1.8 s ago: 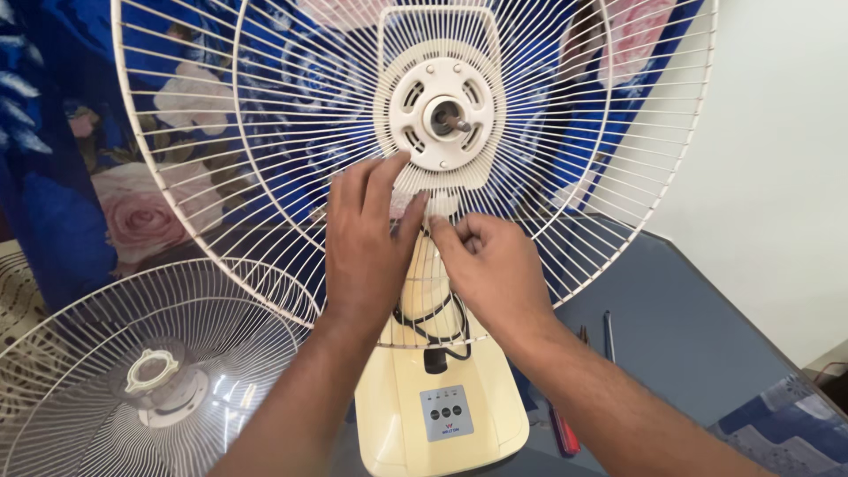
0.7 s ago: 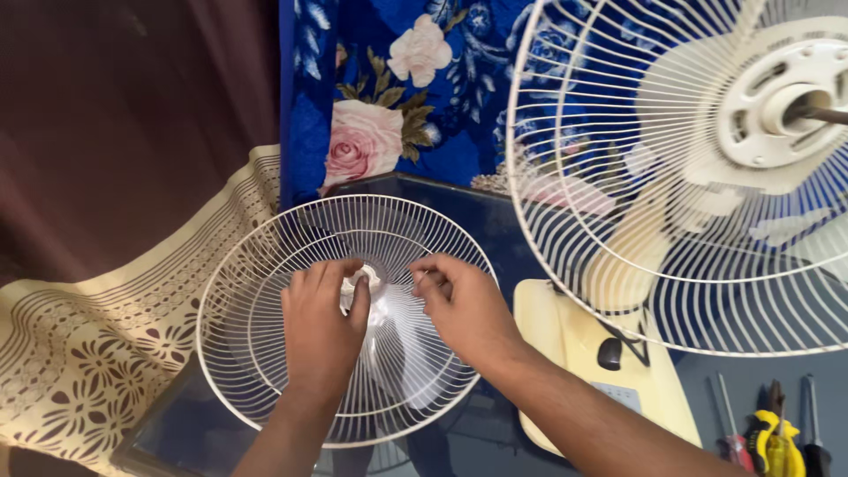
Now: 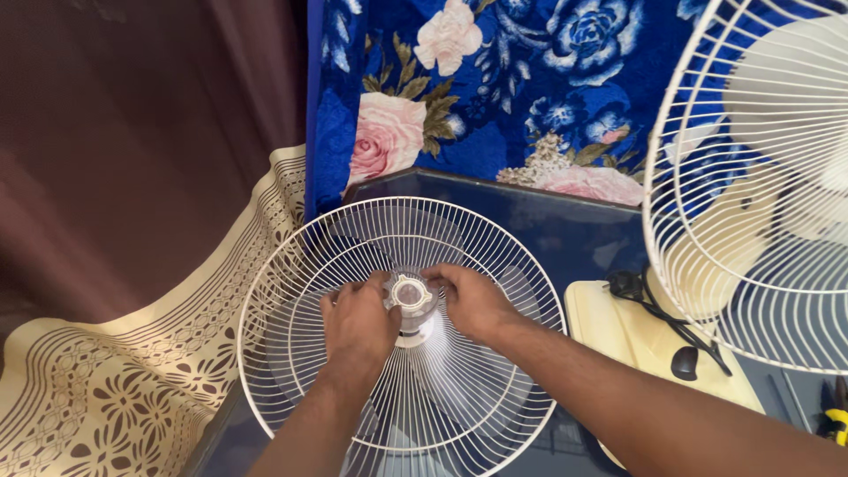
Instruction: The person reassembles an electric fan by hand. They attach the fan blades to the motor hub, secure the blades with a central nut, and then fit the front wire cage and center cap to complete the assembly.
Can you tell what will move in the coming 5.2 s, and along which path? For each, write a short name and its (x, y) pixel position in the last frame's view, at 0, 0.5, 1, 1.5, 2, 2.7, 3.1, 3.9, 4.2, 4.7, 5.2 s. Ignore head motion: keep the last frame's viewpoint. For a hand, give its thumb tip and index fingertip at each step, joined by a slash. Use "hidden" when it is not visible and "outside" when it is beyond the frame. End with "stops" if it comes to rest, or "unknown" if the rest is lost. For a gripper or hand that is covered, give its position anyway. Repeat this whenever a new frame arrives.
white plastic lock nut: (409, 294) (406, 289) (409, 291) (426, 275) (473, 281) (685, 225) outside outside outside outside outside
left hand: (398, 312)/(388, 279) (403, 307)/(392, 271) (397, 300)/(393, 269) (412, 284)/(411, 270) (460, 319)/(470, 302) (654, 251)/(628, 217) outside outside outside outside outside
right hand: (449, 288)/(426, 277) (422, 296)/(418, 272) (424, 294)/(424, 273) (437, 287)/(430, 272) (486, 300)/(479, 290) (681, 269)/(737, 177) outside outside outside outside outside

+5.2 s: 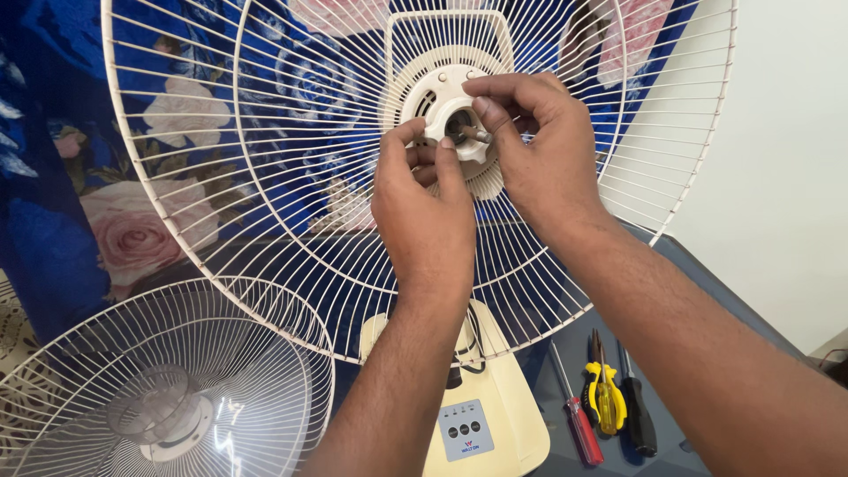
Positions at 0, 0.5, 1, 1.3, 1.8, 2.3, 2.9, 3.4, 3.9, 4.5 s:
left hand: (445, 148)/(427, 129) (445, 134)/(430, 128) (470, 107)/(453, 106) (465, 112)/(451, 108) (462, 115)/(452, 102) (446, 150)/(424, 123) (449, 149)/(439, 127) (459, 132)/(446, 115) (464, 125)/(450, 118) (459, 140)/(448, 124)
right hand: (485, 105)/(470, 90) (488, 117)/(482, 107) (487, 147)/(477, 162) (480, 149)/(468, 169) (489, 122)/(469, 98) (479, 126)/(453, 106) (489, 135)/(487, 110) (490, 156)/(488, 168) (478, 155)/(463, 160) (506, 116)/(492, 100)

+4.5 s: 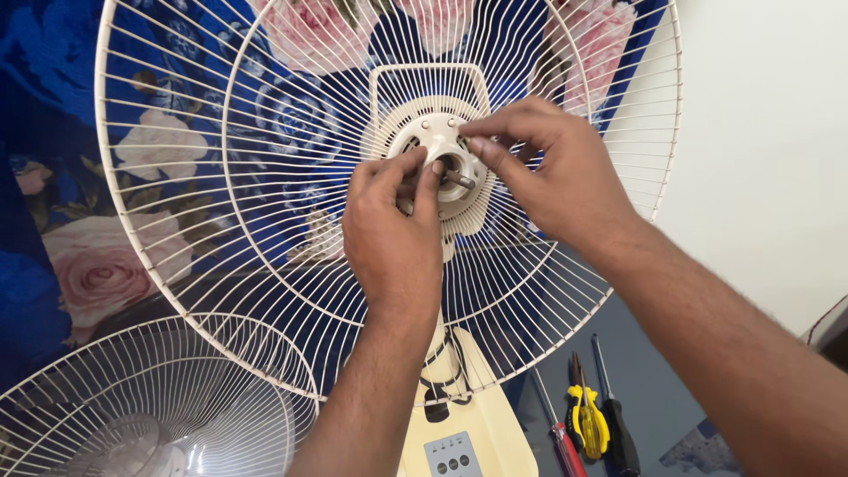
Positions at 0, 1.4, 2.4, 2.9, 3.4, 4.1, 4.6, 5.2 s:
left hand: (434, 172)/(423, 157) (427, 173)/(411, 143) (432, 171)/(419, 151) (435, 178)/(423, 152) (436, 175)/(422, 154) (435, 178)/(393, 150) (437, 167)/(417, 180) (439, 165)/(410, 171)
right hand: (478, 150)/(464, 134) (469, 172)/(464, 167) (500, 129)/(537, 112) (451, 149)/(434, 123) (454, 144)/(442, 134) (469, 152)/(462, 138) (478, 172)/(474, 179) (466, 186)/(452, 206)

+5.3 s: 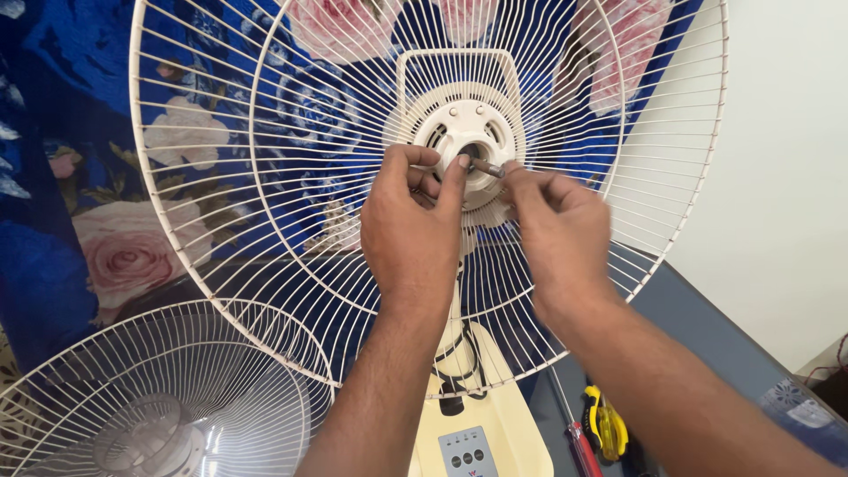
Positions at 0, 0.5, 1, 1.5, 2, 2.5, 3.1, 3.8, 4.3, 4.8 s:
left hand: (460, 166)/(437, 169) (467, 186)/(439, 180) (464, 184)/(435, 184) (455, 173)/(423, 168) (446, 157)/(431, 148) (452, 168)/(453, 134) (449, 181)/(452, 140) (453, 174)/(445, 140) (456, 170)/(447, 132) (456, 160)/(443, 146)
right hand: (511, 167)/(499, 180) (458, 158)/(438, 142) (469, 149)/(459, 135) (489, 142)/(487, 135) (483, 148)/(476, 151) (481, 177)/(461, 188) (479, 160)/(474, 142) (479, 148)/(474, 132) (482, 150)/(480, 140) (490, 169)/(490, 158)

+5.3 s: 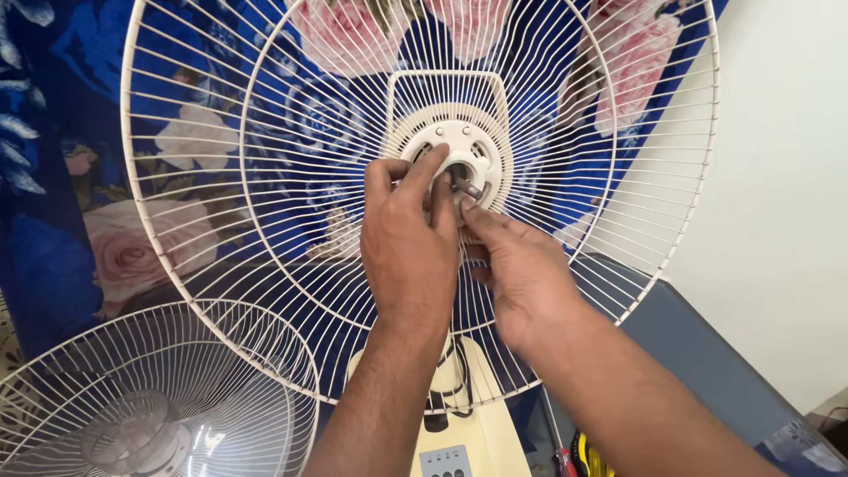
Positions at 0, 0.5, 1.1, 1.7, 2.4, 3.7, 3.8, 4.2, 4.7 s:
left hand: (445, 183)/(442, 155) (455, 192)/(420, 170) (451, 192)/(424, 176) (449, 187)/(434, 172) (448, 185)/(435, 165) (450, 186)/(435, 175) (450, 187)/(433, 171) (449, 189)/(429, 178) (450, 189)/(434, 178)
right hand: (466, 204)/(460, 213) (461, 148)/(451, 131) (447, 167)/(428, 153) (470, 168)/(461, 139) (484, 180)/(483, 182) (447, 174)/(425, 150) (450, 179)/(431, 161) (451, 171)/(435, 157) (462, 167)/(460, 147)

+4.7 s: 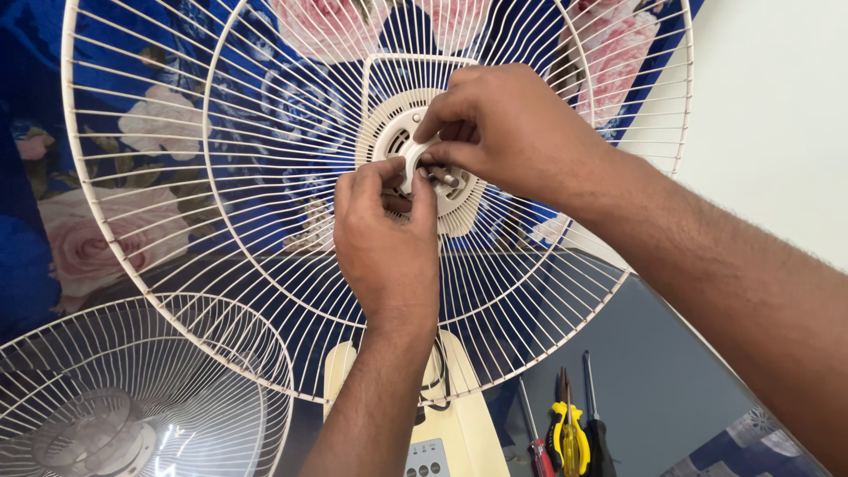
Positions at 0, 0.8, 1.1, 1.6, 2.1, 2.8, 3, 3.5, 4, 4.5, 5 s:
left hand: (422, 179)/(404, 169) (416, 180)/(388, 162) (416, 180)/(396, 171) (415, 179)/(390, 161) (417, 182)/(400, 170) (421, 178)/(404, 179) (419, 179)/(402, 178) (417, 185)/(386, 172) (417, 180)/(374, 167) (418, 176)/(384, 169) (418, 176)/(384, 170)
right hand: (433, 156)/(430, 135) (438, 159)/(450, 151) (443, 164)/(454, 169) (436, 178)/(424, 218) (456, 174)/(471, 189) (427, 176)/(410, 156) (425, 163)/(412, 146) (433, 161)/(434, 142) (439, 168)/(467, 190) (439, 178)/(455, 199) (437, 176)/(416, 217)

